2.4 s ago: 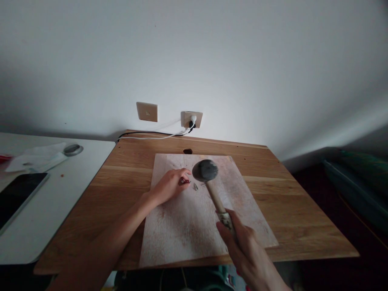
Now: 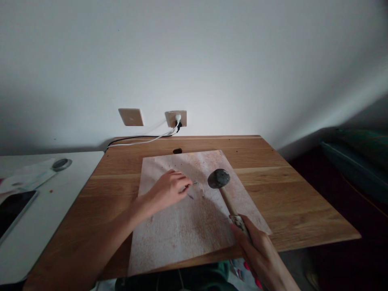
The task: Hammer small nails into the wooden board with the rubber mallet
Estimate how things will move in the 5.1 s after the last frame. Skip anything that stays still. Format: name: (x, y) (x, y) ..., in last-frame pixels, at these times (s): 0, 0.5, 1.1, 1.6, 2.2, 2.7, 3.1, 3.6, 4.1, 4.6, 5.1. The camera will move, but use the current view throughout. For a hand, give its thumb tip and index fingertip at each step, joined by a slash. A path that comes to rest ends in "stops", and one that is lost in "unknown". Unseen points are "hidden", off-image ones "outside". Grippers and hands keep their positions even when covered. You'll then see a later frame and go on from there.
rubber mallet with wooden handle: (231, 206) (229, 206) (229, 206) (228, 205) (225, 204) (211, 200) (208, 202) (209, 200) (208, 200) (211, 198) (213, 199)
small metal nail: (191, 187) (184, 180) stops
left hand: (186, 187)/(188, 189) (182, 184)/(184, 184) (182, 183)/(186, 184) (182, 182)/(187, 183) (182, 182)/(187, 179) (181, 183)/(187, 179) (180, 183)/(187, 175) (181, 183)/(188, 175) (181, 183)/(188, 175) (182, 183)/(188, 176) (183, 183)/(187, 180)
right hand: (231, 221)/(227, 222) (230, 220)/(227, 221) (229, 219)/(226, 222) (229, 219)/(226, 220) (225, 220)/(223, 220) (211, 214)/(212, 221) (208, 215)/(207, 218) (208, 214)/(207, 217) (208, 215)/(208, 219) (209, 216)/(208, 218) (210, 220)/(209, 217)

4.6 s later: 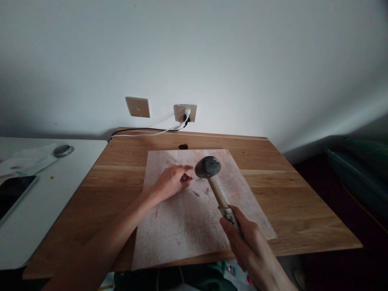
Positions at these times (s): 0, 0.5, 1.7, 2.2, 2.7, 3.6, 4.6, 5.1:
rubber mallet with wooden handle: (221, 198) (223, 199) (217, 201) (240, 201) (247, 208) (248, 208) (239, 203) (229, 200)
left hand: (188, 179)/(195, 172) (188, 179)/(193, 177) (187, 179)/(193, 175) (189, 181)/(196, 174) (204, 189)/(205, 194) (199, 180)/(201, 181) (198, 180)/(202, 179) (197, 180)/(202, 175)
right hand: (219, 216)/(215, 218) (221, 220)/(217, 216) (219, 221)/(213, 213) (241, 217)/(235, 216) (248, 223)/(240, 219) (251, 222)/(242, 220) (240, 218)/(233, 217) (231, 215)/(225, 214)

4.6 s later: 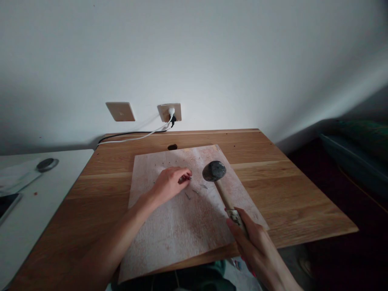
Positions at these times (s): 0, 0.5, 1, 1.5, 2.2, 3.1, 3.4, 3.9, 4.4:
rubber mallet with wooden handle: (227, 200) (217, 198) (217, 199) (213, 200) (220, 198) (219, 199) (233, 201) (239, 205) (239, 204)
small metal nail: (195, 192) (195, 192) (195, 192) (195, 192) (195, 192) (195, 192) (195, 182) (194, 168) (198, 174)
left hand: (187, 180)/(190, 179) (186, 180)/(191, 175) (186, 180)/(190, 174) (185, 180)/(190, 174) (186, 180)/(190, 173) (186, 180)/(191, 171) (191, 186)/(199, 181) (192, 172)/(197, 172) (195, 178)/(199, 179)
right hand: (226, 217)/(223, 215) (218, 214)/(214, 213) (218, 216)/(215, 214) (214, 216)/(211, 216) (218, 216)/(215, 212) (218, 217)/(215, 215) (232, 216)/(228, 214) (238, 219)/(233, 216) (238, 219)/(233, 217)

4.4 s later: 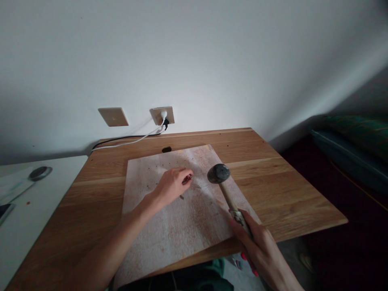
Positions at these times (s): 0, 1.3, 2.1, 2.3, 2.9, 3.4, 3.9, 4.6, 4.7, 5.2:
rubber mallet with wooden handle: (231, 203) (226, 206) (224, 205) (221, 198) (217, 196) (223, 198) (232, 195) (229, 199) (232, 199) (232, 199)
small metal nail: (198, 187) (198, 187) (198, 187) (198, 187) (198, 187) (198, 187) (198, 188) (198, 189) (198, 189) (205, 177)
left hand: (189, 179)/(193, 180) (189, 179)/(192, 180) (189, 179)/(192, 176) (190, 180)/(193, 172) (191, 180)/(194, 168) (190, 180)/(194, 166) (189, 180)/(194, 168) (195, 188)/(197, 184) (197, 188)/(195, 189) (196, 183)/(206, 179)
right hand: (230, 217)/(226, 216) (228, 221)/(225, 222) (225, 220)/(223, 220) (220, 214)/(218, 214) (216, 212)/(215, 213) (218, 216)/(217, 212) (231, 209)/(229, 211) (228, 213)/(226, 216) (230, 211)/(227, 215) (231, 211)/(230, 218)

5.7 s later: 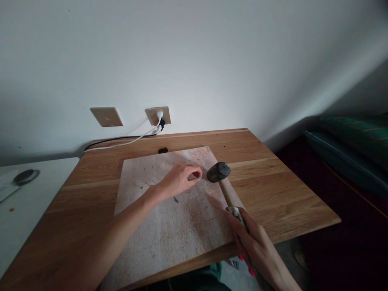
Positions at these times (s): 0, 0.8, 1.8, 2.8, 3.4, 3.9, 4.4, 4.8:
rubber mallet with wooden handle: (230, 201) (231, 202) (230, 202) (223, 201) (220, 201) (220, 201) (225, 200) (223, 202)
left hand: (197, 179)/(200, 181) (197, 181)/(202, 181) (194, 179)/(200, 173) (194, 181)/(199, 170) (194, 181)/(198, 172) (194, 181)/(198, 171) (195, 181)/(199, 169) (194, 180)/(198, 167)
right hand: (228, 214)/(227, 223) (229, 214)/(224, 215) (229, 214)/(225, 219) (223, 217)/(220, 218) (220, 217)/(216, 217) (221, 218)/(219, 218) stops

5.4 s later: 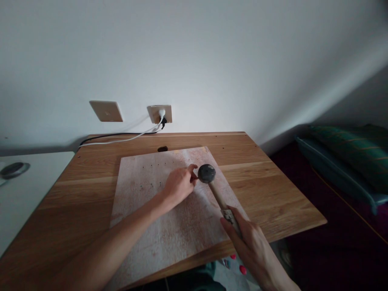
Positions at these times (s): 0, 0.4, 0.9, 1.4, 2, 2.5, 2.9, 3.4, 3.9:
rubber mallet with wooden handle: (221, 202) (218, 203) (229, 204) (232, 202) (235, 204) (235, 203) (233, 201) stops
small metal nail: hidden hidden (175, 198) (192, 186) (207, 175) stops
left hand: (193, 180)/(198, 168) (192, 180)/(197, 168) (177, 183)/(188, 182) (188, 197)/(195, 198) (202, 179)/(207, 179) (203, 178)/(209, 173) (203, 179)/(210, 171) stops
right hand: (223, 218)/(221, 214) (221, 219)/(217, 218) (230, 218)/(225, 219) (232, 215)/(228, 222) (236, 217)/(231, 225) (235, 218)/(231, 224) (234, 216)/(228, 217) stops

